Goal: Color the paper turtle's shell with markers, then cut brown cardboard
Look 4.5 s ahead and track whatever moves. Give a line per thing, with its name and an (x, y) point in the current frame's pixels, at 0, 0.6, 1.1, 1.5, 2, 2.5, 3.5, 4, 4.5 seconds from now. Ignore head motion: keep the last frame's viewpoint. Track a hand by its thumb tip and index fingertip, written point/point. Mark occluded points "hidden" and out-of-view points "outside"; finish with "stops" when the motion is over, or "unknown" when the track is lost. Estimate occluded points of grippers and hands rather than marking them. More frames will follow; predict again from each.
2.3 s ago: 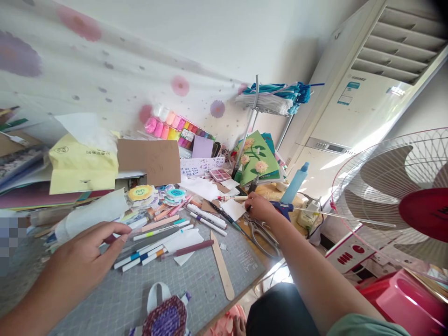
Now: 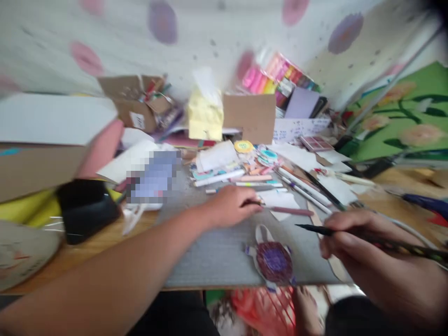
black patterned marker with white end: (378, 242) (345, 251) (342, 252) (344, 255) (342, 254) (341, 254) (342, 251) (349, 247) (347, 251)
black marker cap: (251, 203) (254, 237) stops
left hand: (262, 213)/(256, 215) (257, 244)/(250, 241) (254, 247)/(250, 244) stops
right hand: (335, 237)/(337, 238) (294, 250)/(311, 258) (291, 249)/(306, 257) (292, 255)/(307, 261) (292, 253)/(306, 259) (291, 252)/(304, 257) (293, 249)/(307, 257) (297, 246)/(311, 253) (297, 249)/(310, 256)

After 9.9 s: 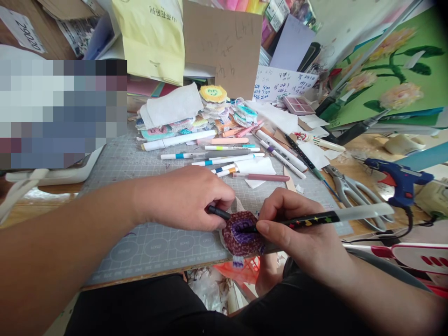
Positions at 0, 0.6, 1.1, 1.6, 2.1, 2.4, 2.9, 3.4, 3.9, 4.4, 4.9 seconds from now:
black patterned marker with white end: (316, 219) (322, 217) (321, 217) (342, 197) (431, 229) (328, 225) (314, 226) (320, 228) hidden hidden hidden
black marker cap: (219, 212) (218, 212) (218, 213) (218, 211) (215, 201) (211, 270) (219, 268) (218, 266) (222, 306) outside outside
left hand: (217, 219)/(214, 217) (216, 221)/(212, 218) (216, 221)/(212, 219) (217, 221)/(212, 218) (232, 214)/(217, 216) (224, 278)/(224, 260) (230, 275)/(228, 257) (226, 272)/(228, 256) (235, 324)/(244, 288) unknown
right hand: (257, 223)/(272, 230) (266, 224)/(283, 231) (268, 226)/(282, 231) (288, 202)/(304, 208) (350, 206)/(318, 204) (264, 232)/(285, 237) (257, 228)/(277, 237) (258, 230)/(283, 239) unknown

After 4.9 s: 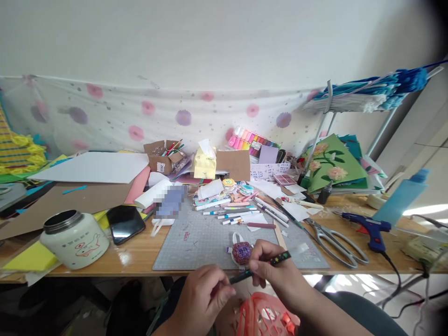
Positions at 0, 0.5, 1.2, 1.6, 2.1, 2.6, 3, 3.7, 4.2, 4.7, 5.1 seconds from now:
purple and brown paper turtle: (242, 253) (242, 253) (242, 253) (242, 253) (244, 250) (242, 247) (239, 228) (231, 231) stops
black patterned marker with white end: (276, 260) (286, 248) (300, 249) (317, 240) (298, 223) (290, 209) (301, 202) (302, 211) (288, 211) stops
black marker cap: (238, 278) (252, 255) (262, 250) (272, 234) (260, 215) (253, 198) (267, 186) (267, 192) (258, 194) stops
left hand: (234, 284)/(226, 292) (210, 253)/(211, 255) (209, 253)/(201, 267) (219, 234)/(218, 241) (236, 234)/(238, 236) (236, 231)/(233, 235) (235, 217)/(233, 221) (235, 217)/(230, 218) (232, 215)/(231, 214) stops
right hand: (248, 261)/(256, 269) (258, 246)/(267, 256) (272, 244)/(279, 255) (287, 237)/(291, 245) (273, 224)/(276, 230) (271, 206)/(274, 208) (294, 198)/(289, 194) (290, 205)/(293, 206) (284, 207)/(282, 207) stops

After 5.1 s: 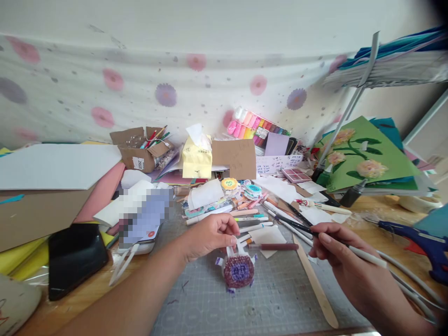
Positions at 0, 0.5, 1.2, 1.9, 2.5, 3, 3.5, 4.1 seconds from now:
purple and brown paper turtle: (238, 271) (233, 240) (225, 249) (237, 183) (234, 182) (230, 173) (221, 182) (221, 182)
black patterned marker with white end: (329, 241) (281, 251) (256, 267) (256, 267) (256, 267) (256, 267) (256, 267) hidden
black marker cap: (284, 219) (258, 228) (237, 239) (199, 259) (199, 259) (199, 259) (199, 259) hidden
white paper tissue: (206, 194) (206, 194) (206, 194) (206, 194) (213, 188) (192, 180) (199, 184) (236, 231)
left hand: (240, 243)/(236, 236) (229, 213)/(223, 210) (232, 223)/(229, 214) unknown
right hand: (320, 232)/(313, 227) (289, 265)/(263, 250) (225, 226)/(226, 222) (233, 165)/(235, 167) (223, 167)/(224, 166) (228, 156)/(229, 156) (223, 198)/(218, 205) (281, 285)/(281, 287)

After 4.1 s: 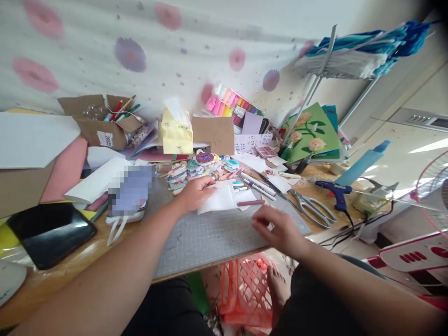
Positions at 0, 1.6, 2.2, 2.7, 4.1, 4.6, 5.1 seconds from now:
white paper tissue: (218, 197) (230, 202) (234, 215) (263, 140) (251, 161) stops
thin dark green pen: (274, 188) (274, 188) (274, 188) (274, 188) (274, 188) (286, 176) (287, 178)
left hand: (221, 189)/(221, 188) (223, 186)/(215, 199) (226, 193)/(218, 204) (222, 196)/(222, 201) (217, 191)/(213, 200) stops
right hand: (252, 223)/(252, 225) (244, 199)/(246, 204) (241, 201)/(241, 203) (258, 161)/(258, 157) (269, 181)/(271, 180) (289, 177)/(290, 177) (271, 182)/(270, 182)

